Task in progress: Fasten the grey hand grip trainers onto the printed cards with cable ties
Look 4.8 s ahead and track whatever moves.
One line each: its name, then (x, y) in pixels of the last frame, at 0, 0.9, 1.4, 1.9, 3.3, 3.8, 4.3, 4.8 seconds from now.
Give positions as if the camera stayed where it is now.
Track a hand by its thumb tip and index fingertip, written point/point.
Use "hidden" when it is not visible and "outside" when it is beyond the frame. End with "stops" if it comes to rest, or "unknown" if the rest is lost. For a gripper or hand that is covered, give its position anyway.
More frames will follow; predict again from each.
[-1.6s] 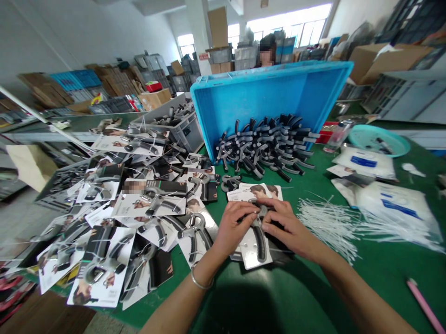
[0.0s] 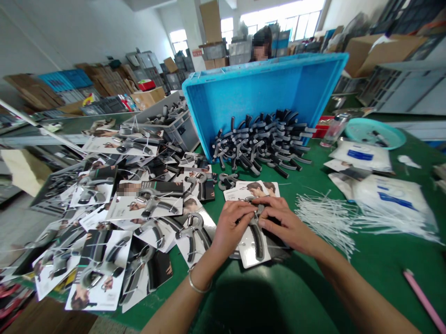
grey hand grip trainer: (259, 226) (257, 217) (251, 222) (248, 217) (249, 214) (249, 214) (248, 212) (246, 209)
printed card: (261, 237) (258, 229) (252, 229) (250, 226) (250, 223) (251, 224) (250, 222) (249, 220)
white cable tie: (256, 214) (254, 215) (248, 218) (245, 213) (246, 211) (245, 212) (244, 212) hidden
white cable tie: (256, 245) (252, 244) (249, 244) (239, 239) (245, 233) (243, 232) (240, 235) (236, 238)
left hand: (253, 214)/(259, 210) (266, 236)/(267, 239) (249, 257)/(234, 233) (225, 240)/(234, 233) (239, 235)/(243, 232) (238, 235)/(242, 231) (235, 238)/(238, 240) (238, 241)/(232, 226)
right hand: (260, 221)/(260, 226) (260, 212)/(252, 206) (262, 247)/(256, 239) (250, 242)/(249, 244) (251, 234)/(255, 240) (247, 234)/(250, 239) (244, 237)/(244, 238) (240, 237)/(238, 239)

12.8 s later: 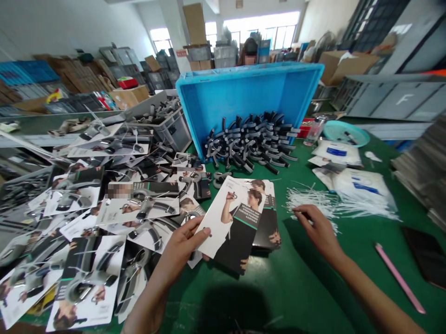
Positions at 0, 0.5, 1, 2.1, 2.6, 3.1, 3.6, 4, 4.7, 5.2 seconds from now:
printed card: (231, 225) (251, 217) (249, 235) (246, 236) (249, 236) (249, 236) (250, 237) (251, 237) (250, 236) (234, 241)
white cable tie: (227, 216) (246, 211) (242, 225) hidden hidden hidden hidden hidden hidden hidden
white cable tie: hidden (301, 210) (284, 200) (234, 193) (222, 213) (223, 213) (222, 214) (223, 209) (224, 210) (207, 215)
left hand: (212, 228)/(212, 217) (224, 223)/(222, 213) (211, 225)/(212, 221) (213, 219)/(215, 214) (209, 213)/(217, 211) (225, 221)/(227, 215) (224, 231)/(224, 222) (226, 233)/(227, 221) (222, 240)/(222, 236) (198, 230)/(203, 226)
right hand: (297, 213)/(294, 211) (301, 209)/(302, 213) (295, 210)/(295, 217) (231, 194)/(231, 200) (223, 211)/(225, 216) (223, 213)/(225, 216) (224, 213)/(224, 217) (226, 206)/(226, 208) (225, 211)/(227, 212) (207, 215)/(208, 216)

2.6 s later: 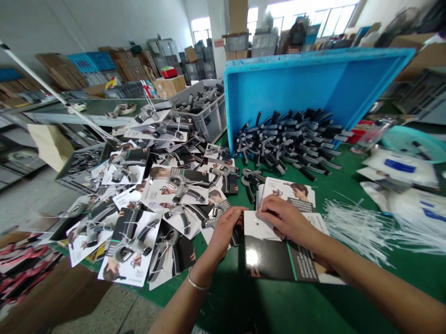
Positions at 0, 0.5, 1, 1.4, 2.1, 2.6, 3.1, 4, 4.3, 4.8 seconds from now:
printed card: (287, 246) (287, 247) (288, 247) (289, 247) (288, 246) (268, 247) stops
white cable tie: (258, 214) (259, 214) (259, 215) (260, 211) (260, 211) (242, 213) (242, 212) (239, 218) stops
left hand: (243, 211)/(250, 211) (259, 223)/(260, 217) (256, 233)/(256, 224) (257, 236)/(259, 223) (255, 243)/(253, 237) (230, 226)/(234, 222) (234, 227)/(236, 221) (237, 230)/(241, 223) (239, 229)/(236, 220) (234, 210)/(236, 205)
right hand: (259, 213)/(261, 218) (259, 214)/(261, 219) (262, 215)/(260, 220) (265, 209)/(263, 210) (262, 213)/(263, 215) (242, 213)/(243, 214) (245, 210)/(244, 209) (242, 221)/(238, 217) (241, 224)/(237, 218) (242, 218)/(241, 221)

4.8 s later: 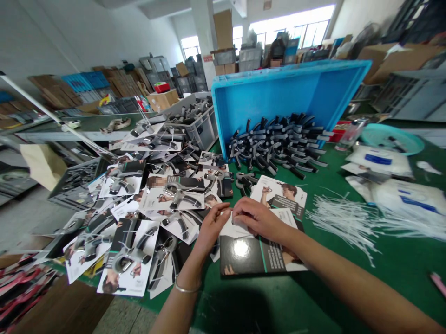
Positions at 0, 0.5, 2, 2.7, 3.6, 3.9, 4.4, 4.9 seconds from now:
printed card: (261, 242) (262, 217) (278, 228) (281, 228) (281, 229) (281, 229) (281, 231) (278, 224)
grey hand grip trainer: hidden (308, 168) (276, 217) (277, 219) (278, 220) (278, 221) (278, 223) (278, 211)
white cable tie: hidden (258, 210) (264, 204) (273, 211) (274, 211) (275, 209) (276, 212) (274, 214)
white cable tie: (232, 218) (263, 236) (274, 240) (276, 240) (276, 240) (277, 240) (277, 241) hidden
left hand: (228, 210)/(230, 206) (246, 228)/(240, 220) (254, 211)/(257, 207) (274, 208)/(278, 207) (274, 210)/(278, 208) (274, 209)/(277, 210) (278, 214)/(277, 215) (284, 222)/(289, 222)
right hand: (235, 217)/(234, 219) (314, 176)/(311, 175) (300, 221)/(304, 237) (277, 215)/(276, 218) (276, 215)/(275, 219) (277, 209)/(275, 216) (275, 216)/(276, 221) (279, 210)/(274, 206)

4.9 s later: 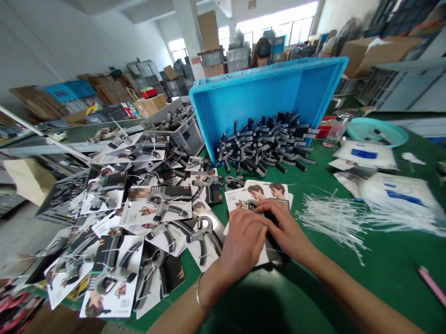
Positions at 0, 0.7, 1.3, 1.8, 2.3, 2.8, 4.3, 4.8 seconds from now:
grey hand grip trainer: (259, 218) (257, 225) stops
left hand: (264, 230)/(270, 230) (268, 260)/(261, 240) (243, 255)/(244, 242) (237, 251)/(243, 246) (238, 247)/(242, 243) (232, 244)/(235, 240) (245, 249)/(250, 248) (247, 248)/(251, 247)
right hand: (262, 217)/(256, 212) (265, 221)/(259, 221) (257, 247)/(256, 249) (258, 250)/(251, 251) (263, 248)/(254, 245) (256, 249)/(252, 251) (256, 250)/(257, 252) (255, 250)/(258, 254)

